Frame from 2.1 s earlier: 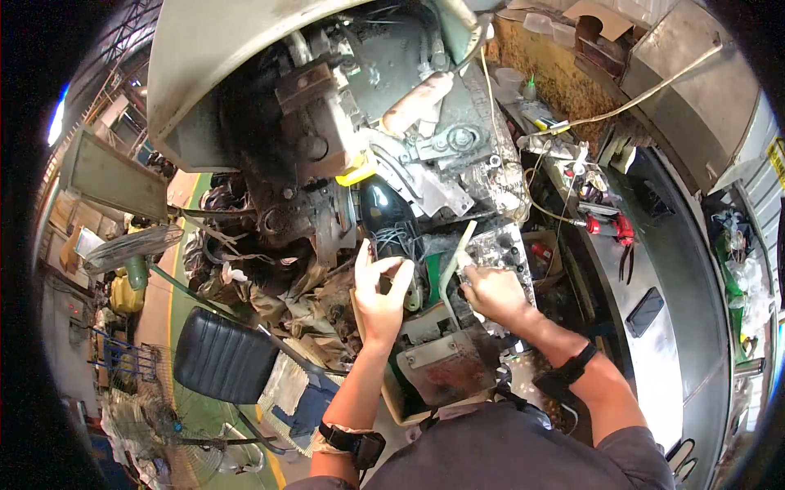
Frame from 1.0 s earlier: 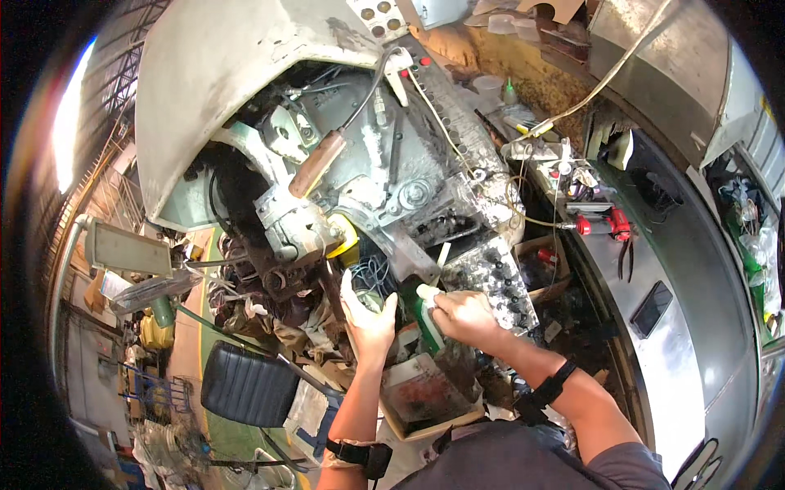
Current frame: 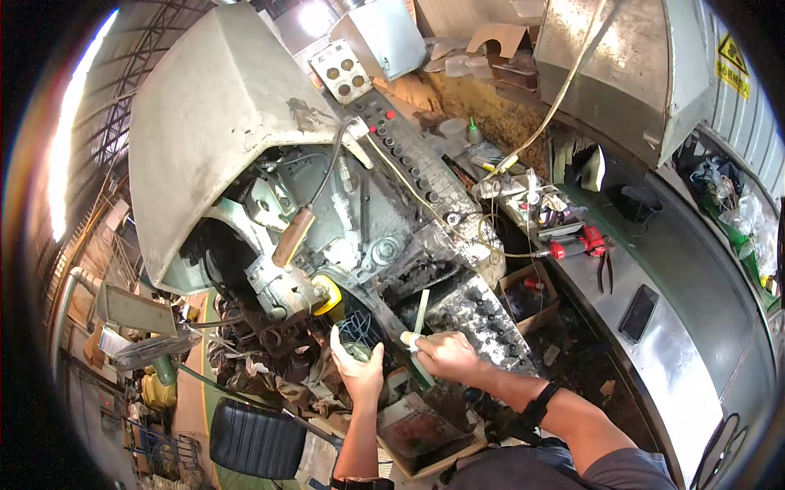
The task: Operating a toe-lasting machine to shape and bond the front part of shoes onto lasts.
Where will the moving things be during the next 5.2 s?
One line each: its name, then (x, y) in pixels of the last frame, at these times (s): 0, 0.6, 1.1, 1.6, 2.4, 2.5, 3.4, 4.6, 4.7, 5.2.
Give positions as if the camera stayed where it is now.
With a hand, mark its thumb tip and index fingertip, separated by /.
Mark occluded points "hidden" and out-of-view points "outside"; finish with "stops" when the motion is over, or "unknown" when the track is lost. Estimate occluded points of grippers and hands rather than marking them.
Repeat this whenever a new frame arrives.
black leather shoe on a last: (356, 331) (355, 329) (354, 328) (349, 338) (452, 408) (471, 412) (628, 411) (708, 439) stops
black laced shoe upper: (635, 203) (635, 203) (635, 203) (635, 203) (635, 203) (635, 203) (635, 203) (635, 203) (635, 203) (653, 382)
right hand: (422, 350)/(416, 343) (424, 348)/(415, 338) (395, 361)/(401, 331) (364, 373)/(361, 323) (521, 399)/(486, 404) (537, 409)/(502, 412) (649, 431)/(651, 402) (687, 462)/(706, 461) (693, 457)/(712, 456) (695, 393)/(690, 401)

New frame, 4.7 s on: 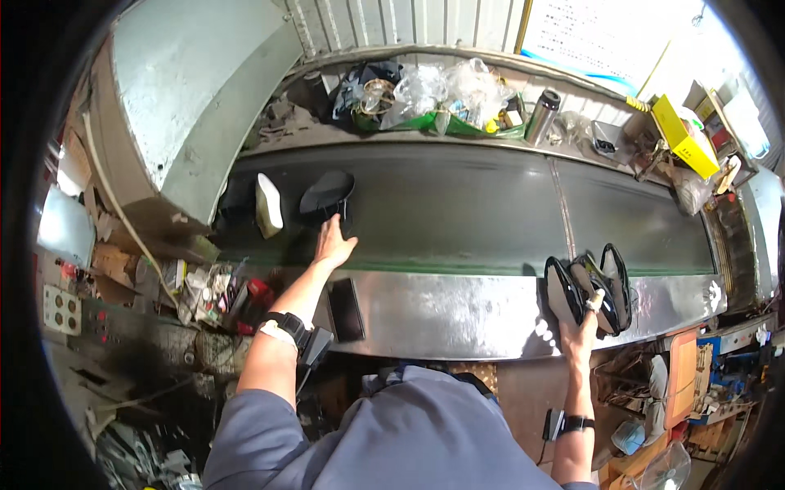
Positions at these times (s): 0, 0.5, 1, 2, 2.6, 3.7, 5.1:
black laced shoe upper: (328, 196) (452, 299) (511, 308) (444, 309) (434, 333) (358, 388) (215, 470)
pale green shoe last: (267, 205) (267, 205) (310, 208) (451, 344) (453, 365) (377, 457) outside
left hand: (354, 240)/(338, 215) (339, 203)/(328, 183) (309, 240)/(307, 219) (426, 262)/(421, 266) (411, 338)/(417, 298) (303, 368)/(289, 368) outside
right hand: (563, 325)/(588, 305) (481, 312)/(494, 305) (529, 347)/(526, 339) (440, 368)/(459, 345) (443, 382)/(470, 348) (351, 394)/(354, 384) (212, 475)/(205, 448)

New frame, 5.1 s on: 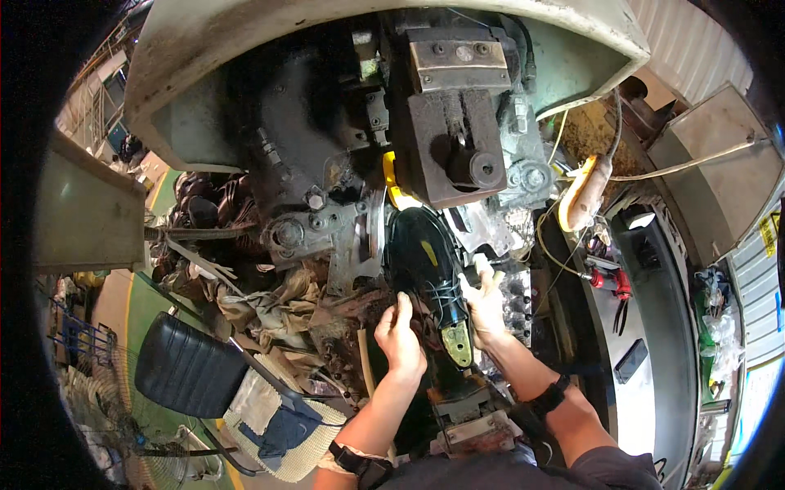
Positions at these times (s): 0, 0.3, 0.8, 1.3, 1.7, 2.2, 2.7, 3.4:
black laced shoe upper: (428, 267) (429, 270) (428, 270) (427, 270) (435, 282) (435, 266) (429, 274) (428, 276)
left hand: (399, 295)/(410, 302) (396, 297)/(408, 301) (394, 296)/(410, 294) (393, 302)/(402, 304) (433, 370)/(428, 367) (432, 356)/(416, 345) (417, 338)/(417, 320) (412, 312)/(412, 308)
right hand: (457, 278)/(475, 257) (455, 280)/(486, 259) (461, 283)/(467, 264) (469, 284)/(485, 259) (519, 326)/(525, 323) (438, 343)/(433, 304) (454, 324)/(446, 267) (474, 298)/(473, 272)

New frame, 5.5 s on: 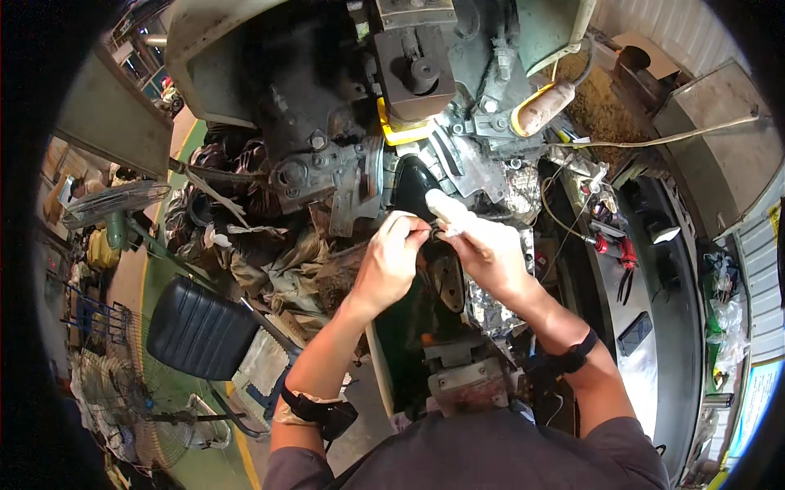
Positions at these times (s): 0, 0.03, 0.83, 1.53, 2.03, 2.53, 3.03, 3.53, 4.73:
black laced shoe upper: (420, 206) (419, 206) (424, 218) (424, 231) (435, 240) stops
left hand: (422, 233)/(421, 226) (416, 235)/(416, 229) (403, 263)/(396, 248) (462, 267)/(394, 229) (416, 246)/(411, 237) (406, 236)/(403, 232) (409, 246)/(399, 222) (420, 244)/(415, 238) (356, 271)/(360, 265)
right hand: (454, 239)/(444, 216) (455, 242)/(448, 219) (514, 281)/(515, 266) (494, 291)/(491, 282) (497, 287)/(497, 285) (498, 286)/(495, 278) (496, 286)/(500, 282) (500, 284)/(502, 281) (427, 291)/(466, 239)

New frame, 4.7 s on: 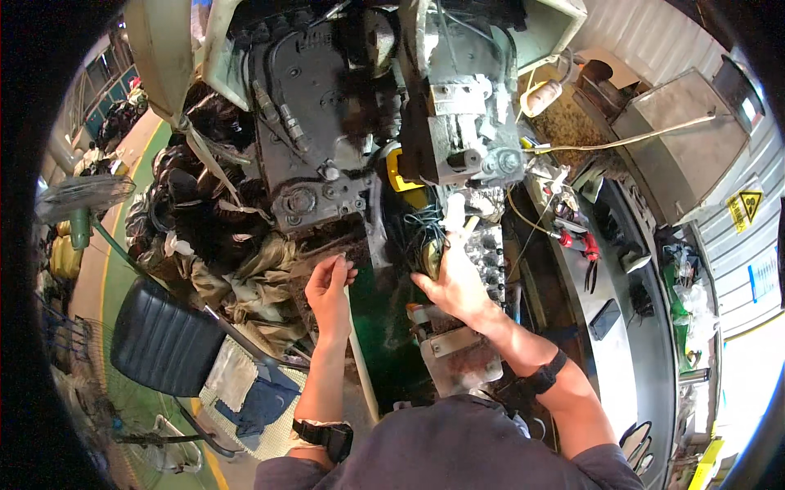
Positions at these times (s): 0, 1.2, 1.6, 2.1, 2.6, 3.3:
black laced shoe upper: (421, 230) (615, 387) (629, 424) (619, 419) (634, 423) (634, 423)
pale green shoe last: (432, 256) (619, 402) (628, 441) hidden hidden (645, 306)
black laced shoe upper: (630, 283) (630, 283) (630, 283) (626, 303) (606, 371) (595, 379)
pale green shoe last: (627, 250) (627, 250) (627, 250) (627, 250) (627, 250) (631, 300)
left hand: (340, 262)/(343, 256) (598, 346)/(593, 339) (601, 351)/(595, 347) (642, 329)/(651, 311) (641, 355)/(635, 357) (625, 303)/(640, 298)
right hand: (413, 279)/(449, 228) (615, 402)/(615, 403) (614, 441)/(626, 453) (602, 431)/(619, 429) (634, 387)/(637, 393) (597, 403)/(605, 395)

